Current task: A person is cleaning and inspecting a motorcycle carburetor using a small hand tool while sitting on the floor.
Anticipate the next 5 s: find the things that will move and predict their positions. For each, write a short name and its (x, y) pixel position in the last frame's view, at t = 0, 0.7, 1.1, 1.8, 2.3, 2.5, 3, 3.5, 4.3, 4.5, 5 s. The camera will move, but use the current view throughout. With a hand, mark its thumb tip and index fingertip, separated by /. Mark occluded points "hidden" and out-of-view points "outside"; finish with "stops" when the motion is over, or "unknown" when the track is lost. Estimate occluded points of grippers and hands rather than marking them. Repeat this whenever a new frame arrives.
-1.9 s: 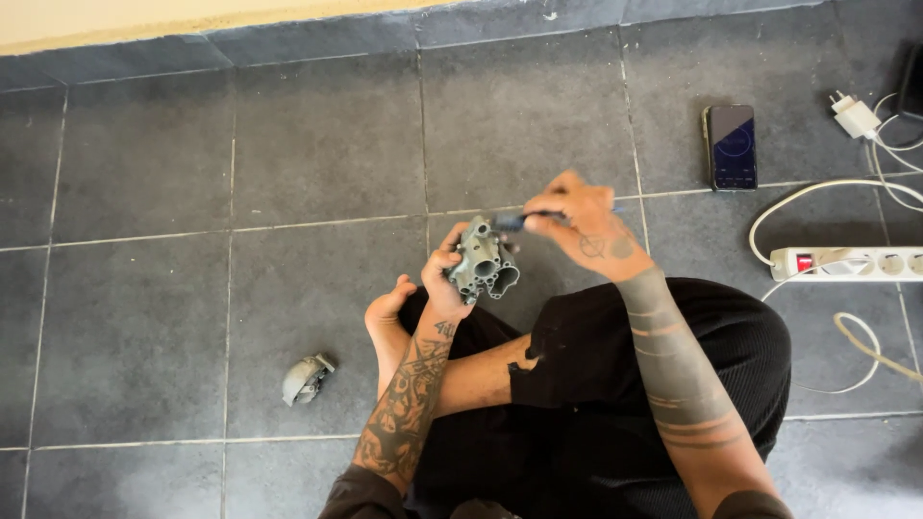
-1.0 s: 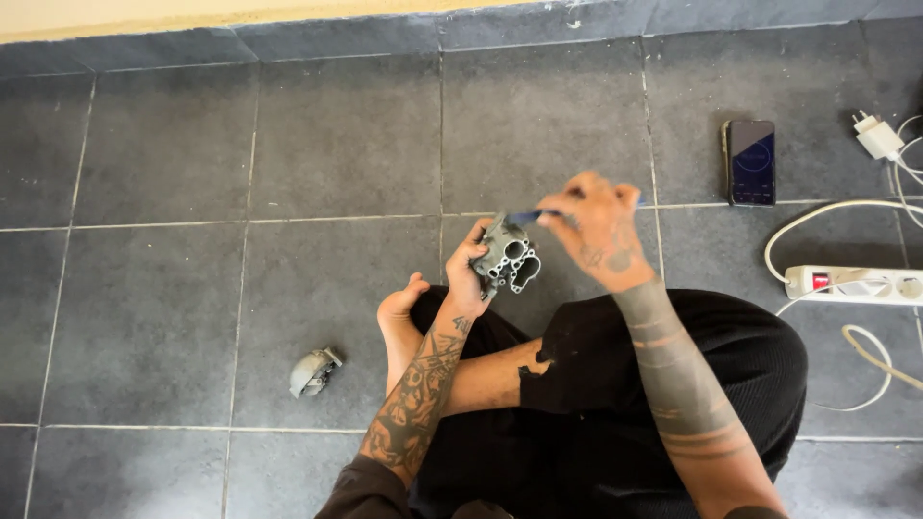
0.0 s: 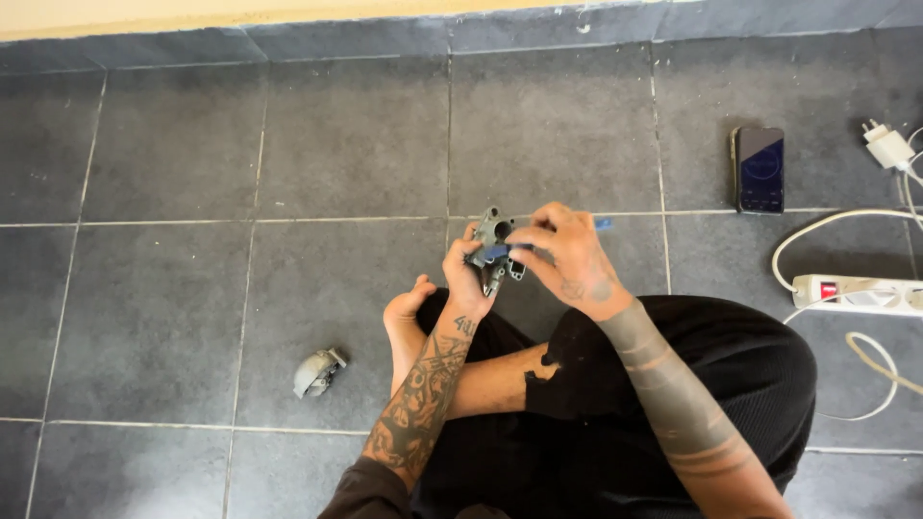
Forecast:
gray metal carburetor body with two bores: (496, 249) (502, 250) (495, 249) (494, 247) (488, 241) (480, 240) (480, 221) (417, 206) (403, 222) stops
blue toothbrush: (542, 239) (558, 228) (590, 212) (561, 240) (602, 210) (568, 237) (605, 223) (621, 211) (617, 216) (622, 214) (616, 226)
left hand: (480, 238)/(485, 228) (485, 243)/(490, 230) (474, 238)/(483, 227) (475, 239)/(483, 225) (465, 223)/(475, 211) (463, 220)/(471, 218) (464, 196)/(468, 207) (404, 190)/(402, 201) (368, 178)/(357, 192) (318, 232)/(298, 227) (352, 357)/(316, 361)
right hand: (518, 238)/(519, 235) (531, 231)/(532, 227) (545, 222)/(546, 218) (537, 239)/(539, 233) (563, 211)/(567, 206) (544, 236)/(548, 232) (580, 222)/(587, 214) (601, 213)/(604, 208) (597, 216)/(600, 214) (600, 218)/(604, 214) (595, 223)/(597, 221)

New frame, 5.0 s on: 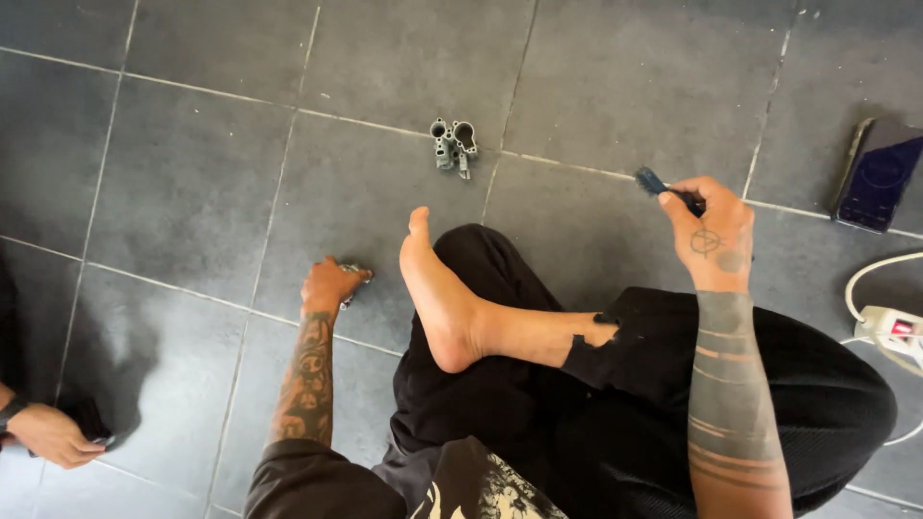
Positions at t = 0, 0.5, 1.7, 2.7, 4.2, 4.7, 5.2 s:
round gray metal carburetor cover: (348, 283) (339, 246) (596, 168) (600, 186) (584, 198) (597, 185) (598, 182)
blue toothbrush: (692, 203) (699, 199) (674, 199) (675, 204) (658, 206) (647, 199) (683, 205)
left hand: (372, 271)/(337, 266) (321, 213)/(325, 221) (567, 119)/(612, 143) (572, 134)/(614, 144) (543, 146)/(599, 166) (560, 140)/(609, 161) (574, 133)/(611, 159)
right hand: (668, 195)/(671, 193) (671, 194)/(675, 188) (633, 193)/(640, 190) (633, 202)/(639, 198) (612, 208)/(620, 192) (588, 209)/(626, 186) (658, 189)/(650, 201)

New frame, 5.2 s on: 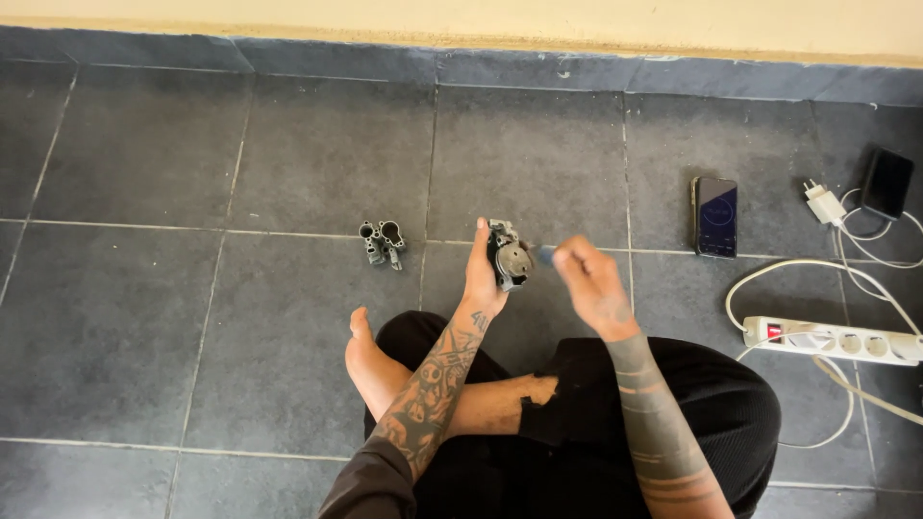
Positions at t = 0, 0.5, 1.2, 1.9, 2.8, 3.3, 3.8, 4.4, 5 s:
blue toothbrush: (580, 264) (572, 264) (554, 269) (558, 271) (565, 298) (570, 315) (558, 290) (572, 285) (557, 297)
left hand: (481, 219)/(517, 235) (496, 223)/(519, 233) (494, 229)/(521, 232) (508, 248)/(516, 223) (489, 244)/(500, 215) (491, 242)/(504, 218) (511, 244)/(517, 224) (496, 243)/(506, 235) (498, 244)/(508, 235)
right hand: (557, 254)/(554, 265) (544, 259)/(545, 263) (511, 295)/(531, 258) (501, 311)/(534, 253) unknown

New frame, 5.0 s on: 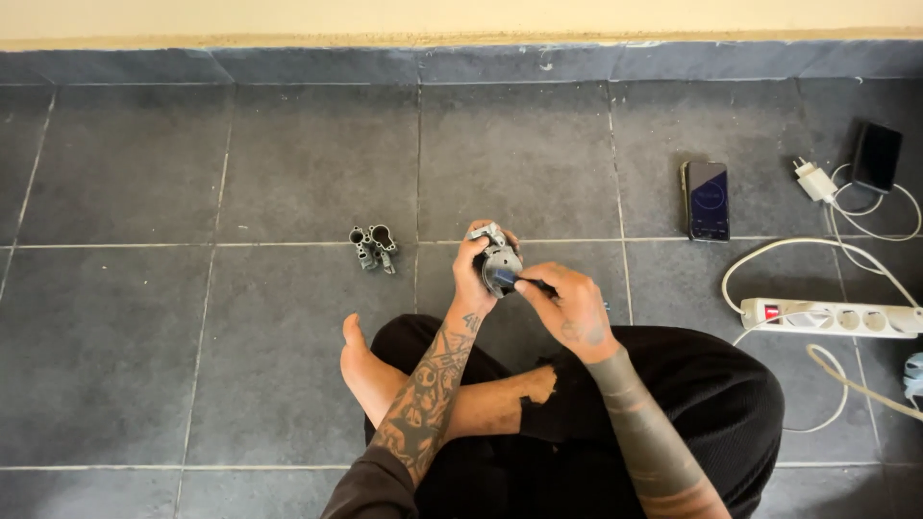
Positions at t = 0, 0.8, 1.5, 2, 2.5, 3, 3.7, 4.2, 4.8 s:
blue toothbrush: (548, 288) (559, 270) (557, 271) (561, 270) (565, 266) (560, 268) (559, 269) (553, 276) (549, 278)
left hand: (486, 239)/(496, 230) (490, 233)/(500, 233) (495, 238)/(500, 230) (496, 242)/(502, 235) (500, 243)/(503, 237) (508, 250)/(509, 240) (482, 237)/(490, 228) stops
right hand: (521, 277)/(525, 275) (528, 271)/(532, 269) (520, 278)/(524, 271) (525, 269)/(526, 264) (530, 265)/(534, 260) (532, 260)/(535, 255) (530, 262)/(529, 261) (525, 268)/(525, 275) (534, 268)/(533, 277)

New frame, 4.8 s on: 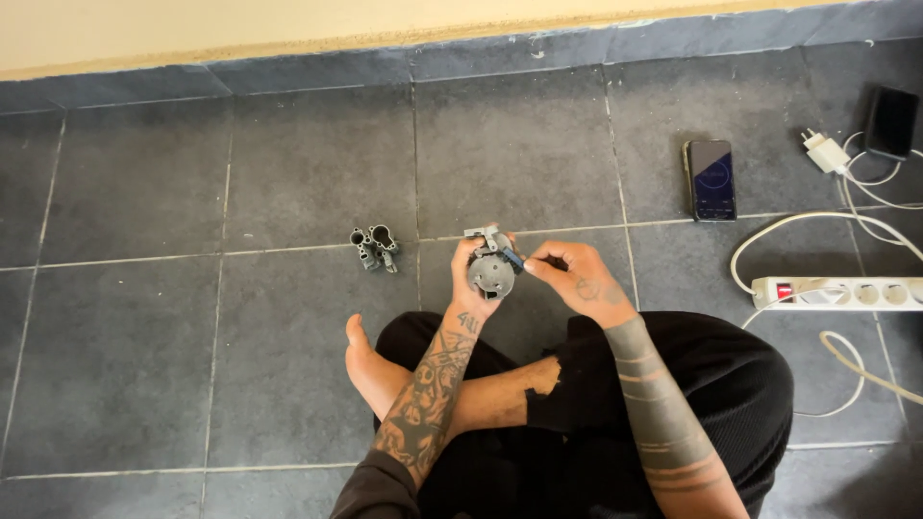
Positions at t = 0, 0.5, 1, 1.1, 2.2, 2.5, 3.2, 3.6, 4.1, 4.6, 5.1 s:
round gray metal carburetor cover: (490, 267) (499, 271) (498, 273) (498, 272) (505, 281) (502, 284) (504, 286) (500, 286) (496, 279) (500, 276) (509, 277)
blue toothbrush: (547, 270) (552, 263) (561, 263) (566, 266) (590, 245) (570, 264) (557, 274) (557, 273) (557, 269) (566, 258) (574, 267)
left hand: (484, 237)/(498, 234) (486, 243)/(493, 245) (490, 244)/(508, 230) (492, 243)/(509, 227) (502, 253)/(513, 236) (496, 256)/(508, 233) (497, 260)/(481, 229) (494, 255)/(497, 229) (492, 246)/(514, 241) (499, 244)/(522, 253) (501, 248)/(508, 254)
right hand: (530, 260)/(530, 270) (529, 262)/(529, 267) (530, 261)/(529, 259) (533, 265)/(534, 261) (550, 253)/(551, 250) (541, 256)/(541, 251) (531, 267)/(532, 277) (529, 267)/(528, 270) (528, 264)/(530, 259) (539, 259)/(541, 252) (541, 262)/(546, 259)

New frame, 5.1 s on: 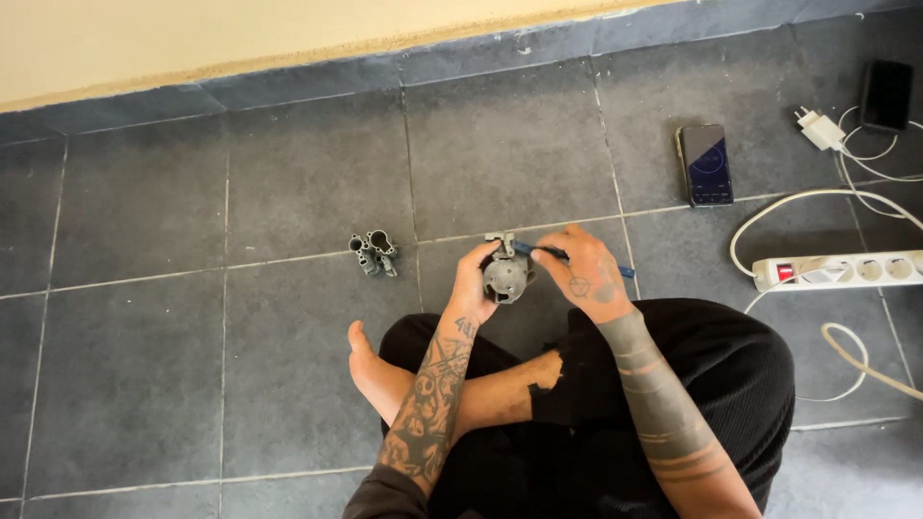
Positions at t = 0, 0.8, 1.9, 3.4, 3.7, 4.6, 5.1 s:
blue toothbrush: (568, 258) (554, 258) (548, 256) (548, 255) (542, 258) stops
left hand: (496, 245)/(504, 250) (489, 238)/(501, 235) (489, 247)/(498, 243) (486, 246)/(492, 247) (480, 247)/(488, 243) stops
right hand: (535, 256)/(541, 252) (533, 255)/(536, 263) (530, 256)/(531, 261) (525, 255)/(525, 252) (521, 259)/(521, 258) stops

